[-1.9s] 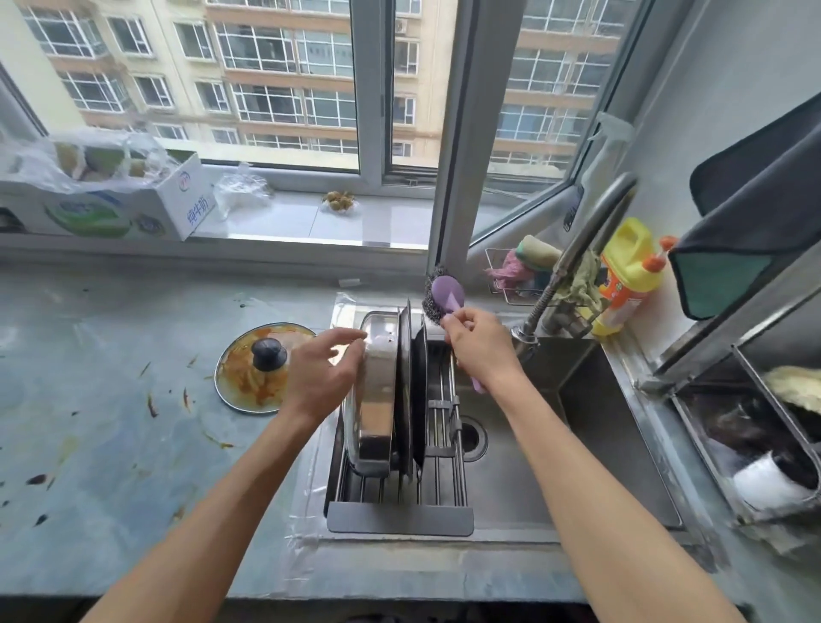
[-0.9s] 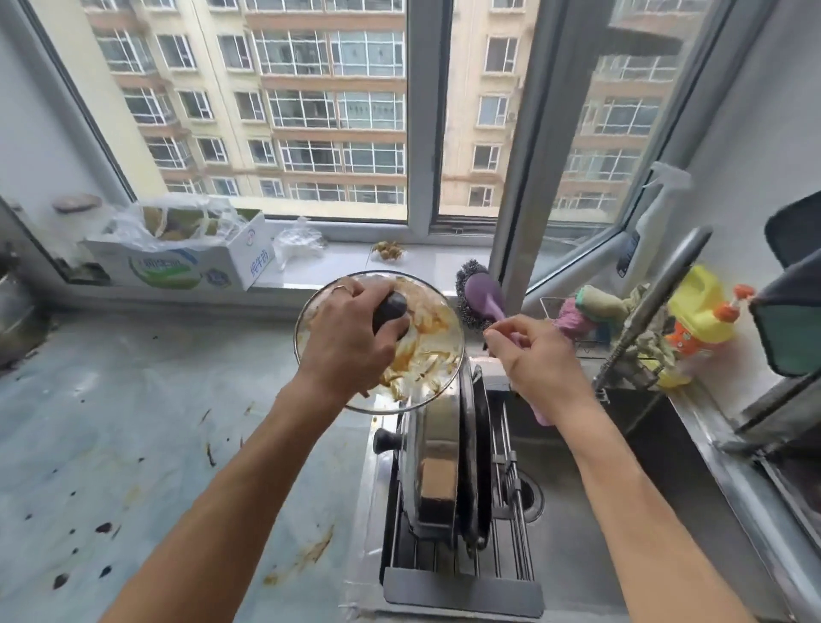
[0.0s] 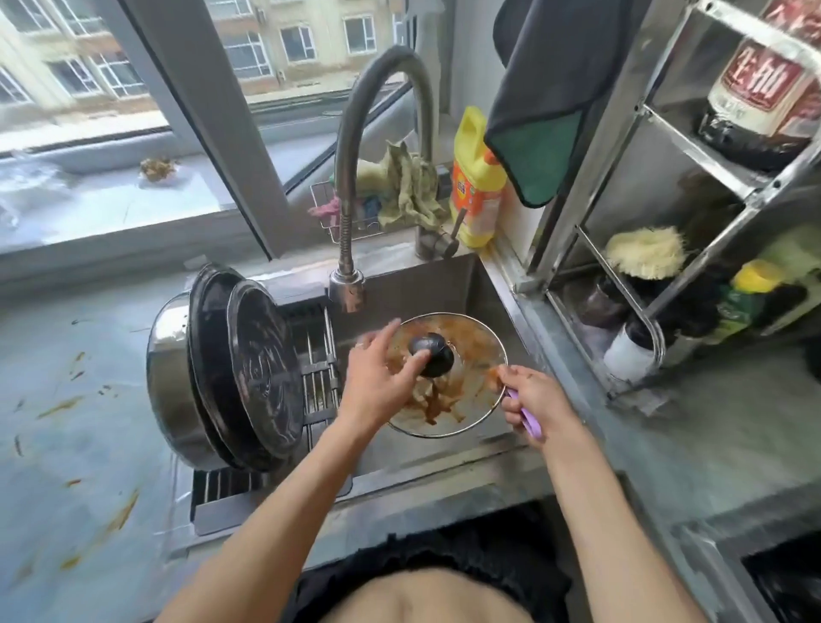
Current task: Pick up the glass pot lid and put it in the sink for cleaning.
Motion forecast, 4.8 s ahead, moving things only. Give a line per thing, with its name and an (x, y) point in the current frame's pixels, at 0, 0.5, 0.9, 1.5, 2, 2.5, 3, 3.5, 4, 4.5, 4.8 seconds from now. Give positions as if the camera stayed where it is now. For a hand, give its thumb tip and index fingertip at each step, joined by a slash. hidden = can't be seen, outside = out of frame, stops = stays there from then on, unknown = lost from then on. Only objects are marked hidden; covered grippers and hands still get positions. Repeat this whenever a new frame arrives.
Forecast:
glass pot lid with black knob: (443, 374) (403, 331) (409, 319) (409, 320) (395, 328) (399, 358) (387, 368) (385, 368) (384, 361) (376, 362) (363, 353)
purple-handled steel wool brush: (521, 409) (471, 330) (448, 267) (442, 273) (434, 275) (401, 304) (388, 310) (381, 309) (396, 301) (401, 304) (404, 316)
left hand: (422, 353)/(397, 324) (359, 335)/(372, 320) (363, 328)/(366, 311) (360, 329)/(371, 323) (347, 336)/(360, 323) (357, 352)/(368, 338) (344, 358)/(351, 346) (341, 359)/(352, 347) (337, 355)/(348, 341) (326, 363)/(334, 346) (315, 362)/(322, 344)
right hand: (498, 371)/(492, 377) (484, 334)/(487, 311) (460, 247)/(453, 208) (460, 251)/(461, 228) (442, 262)/(455, 224) (427, 312)/(411, 314) (412, 317)/(403, 319) (403, 315)/(379, 313) (415, 302)/(396, 307) (422, 307)/(408, 310) (426, 323)/(412, 323)

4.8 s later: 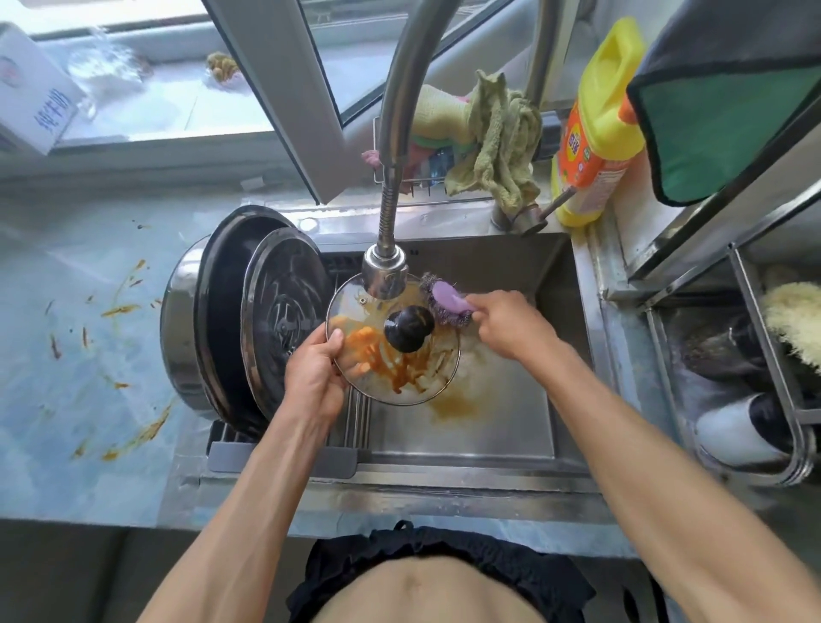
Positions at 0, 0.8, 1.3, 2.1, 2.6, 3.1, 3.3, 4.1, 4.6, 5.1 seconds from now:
glass pot lid with black knob: (394, 339) (402, 320) (427, 334) (433, 361) (398, 334) (409, 348) (406, 334) (406, 365) (428, 335) (415, 311)
purple-handled steel wool brush: (454, 302) (469, 348) (437, 324) (425, 302) (431, 365) (476, 302) (499, 315) (416, 303) (507, 305) (513, 314)
left hand: (341, 336)/(352, 319) (372, 327)/(375, 312) (390, 315)/(403, 313) (393, 333)/(407, 321) (364, 327)/(373, 316) (352, 349)/(361, 340) (354, 335)/(364, 326) (357, 349)/(368, 340) (367, 337)/(379, 327) (358, 326)/(367, 315)
right hand: (477, 317)/(462, 311) (495, 368)/(481, 358) (472, 349)/(452, 332) (464, 323)/(432, 306) (461, 389)/(441, 373) (498, 317)/(490, 320) (519, 331)/(513, 335) (442, 311)/(437, 317) (516, 324)/(517, 341) (506, 329)/(507, 342)

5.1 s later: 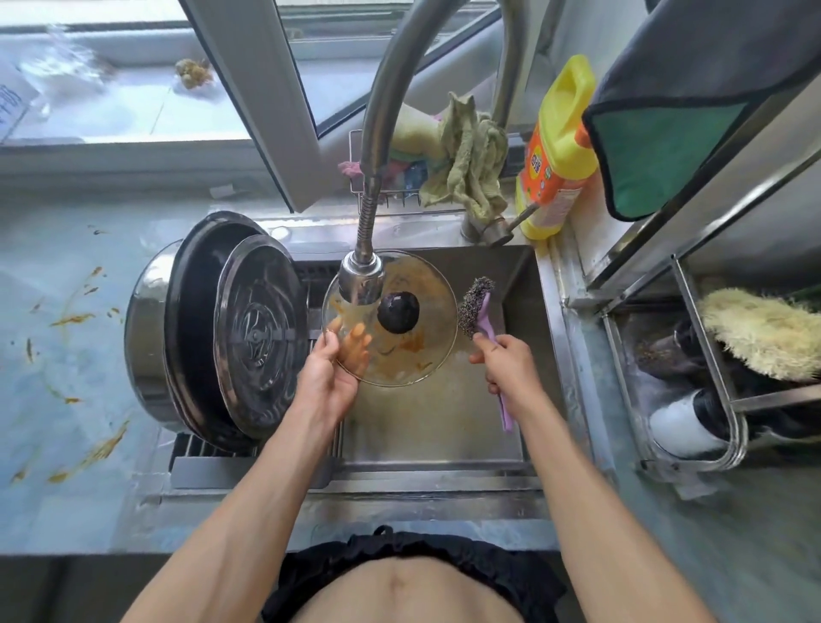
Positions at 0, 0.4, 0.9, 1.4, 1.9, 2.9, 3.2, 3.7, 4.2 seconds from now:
glass pot lid with black knob: (390, 319) (367, 330) (380, 340) (426, 339) (418, 344) (396, 346) (385, 339) (392, 326) (409, 342)
purple-handled steel wool brush: (484, 321) (426, 313) (468, 298) (506, 339) (488, 331) (378, 334) (434, 314) (428, 302) (421, 300)
left hand: (332, 334)/(342, 322) (309, 345)/(320, 333) (349, 337)/(362, 330) (389, 368)/(407, 343) (372, 380)/(371, 347) (356, 360)/(351, 319) (336, 363)/(324, 316) (349, 355)/(332, 309) (362, 377)/(354, 338)
right hand: (478, 335)/(479, 348) (447, 328)/(443, 345) (466, 296)/(468, 329) (475, 373)/(476, 364) (470, 361)/(471, 364) (414, 361)/(390, 335) (471, 340)/(450, 314) (462, 332)/(434, 304) (446, 320)/(437, 318)

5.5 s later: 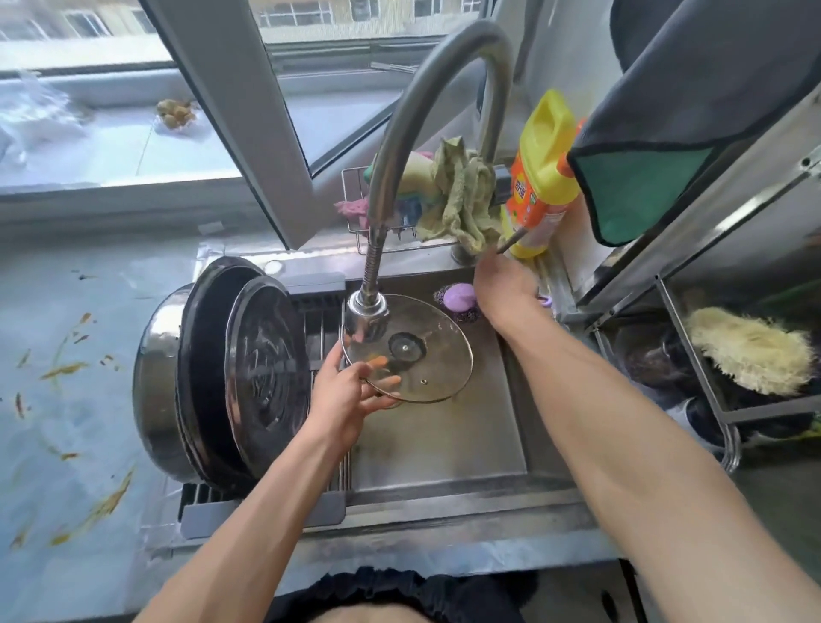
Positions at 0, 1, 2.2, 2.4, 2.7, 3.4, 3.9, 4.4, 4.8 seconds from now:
glass pot lid with black knob: (407, 348) (412, 357) (403, 369) (391, 364) (400, 365) (406, 382) (422, 382) (410, 374) (418, 379)
purple-handled steel wool brush: (466, 298) (470, 289) (433, 331) (410, 393) (400, 359) (415, 334) (381, 353) (404, 368) (413, 331)
left hand: (371, 377)/(367, 335) (377, 385)/(365, 345) (363, 394)/(353, 347) (365, 383)/(351, 348) (371, 385)/(362, 351) (370, 397)/(358, 357) (376, 403)/(374, 368) (370, 399)/(358, 363) (379, 405)/(371, 360)
right hand: (499, 271)/(503, 239) (480, 281)/(505, 240) (472, 358)/(446, 328) (450, 412)/(427, 398) (441, 386)/(419, 365) (455, 365)/(428, 337) (420, 375)/(394, 359) (447, 398)/(421, 379) (447, 367)/(419, 333)

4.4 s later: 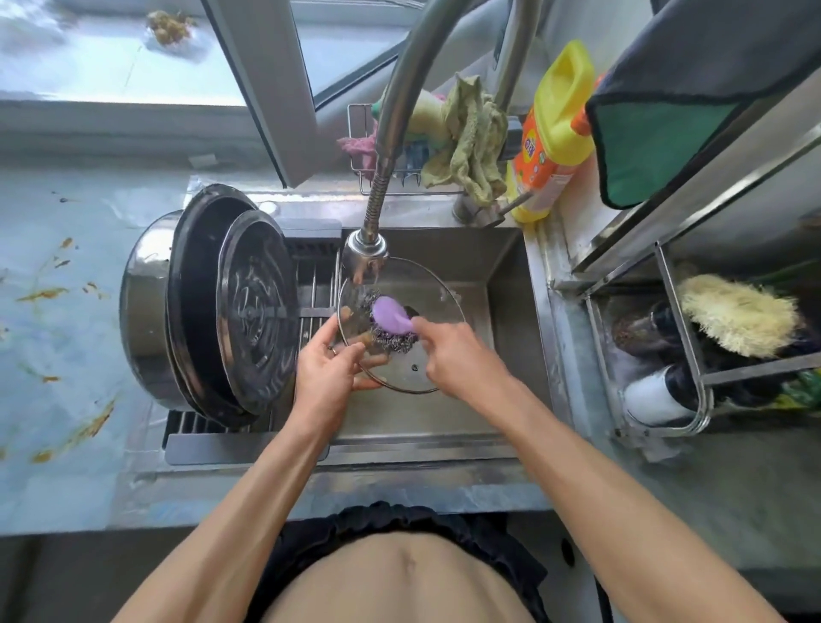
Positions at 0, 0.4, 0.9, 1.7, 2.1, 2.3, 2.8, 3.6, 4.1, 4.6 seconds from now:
glass pot lid with black knob: (402, 325) (409, 330) (405, 335) (394, 319) (369, 308) (399, 332) (398, 330) (405, 328) (391, 318) (382, 324)
purple-handled steel wool brush: (396, 319) (408, 282) (426, 306) (376, 331) (421, 320) (391, 331) (475, 297) (480, 332) (399, 336) (376, 315)
left hand: (361, 345)/(351, 310) (369, 352)/(364, 308) (361, 352)/(358, 310) (355, 338)/(348, 304) (339, 331)/(323, 292) (366, 343)/(357, 312) (362, 342)/(356, 298) (362, 333)/(360, 314) (363, 324)/(364, 306) (347, 318)/(361, 307)
right hand: (436, 350)/(413, 331) (439, 320)/(414, 286) (463, 337)/(436, 304) (418, 360)/(390, 335) (460, 343)/(437, 320) (427, 359)/(406, 340) (464, 306)/(474, 332) (458, 359)/(456, 361) (426, 357)/(413, 340) (413, 338)/(404, 330)

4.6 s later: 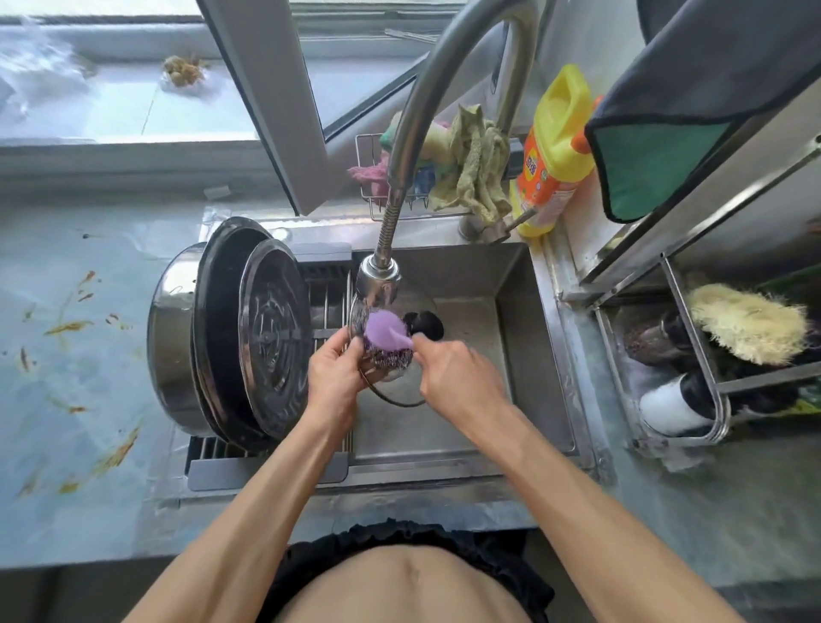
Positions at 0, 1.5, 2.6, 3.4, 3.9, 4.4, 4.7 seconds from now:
glass pot lid with black knob: (396, 343) (386, 350) (403, 364) (386, 338) (411, 358) (384, 356) (412, 345)
purple-handled steel wool brush: (391, 334) (444, 348) (417, 335) (454, 342) (418, 304) (428, 376) (446, 373)
left hand: (363, 338)/(376, 327) (340, 354)/(348, 339) (377, 351)/(388, 342) (349, 345)/(353, 331) (375, 350)/(379, 336) (355, 354)/(356, 343) (369, 345)/(375, 333)
right hand: (429, 356)/(418, 348) (470, 364)/(459, 365) (443, 357)/(440, 357) (481, 357)/(473, 364) (449, 325)/(441, 323) (455, 391)/(449, 396) (468, 392)/(467, 401)

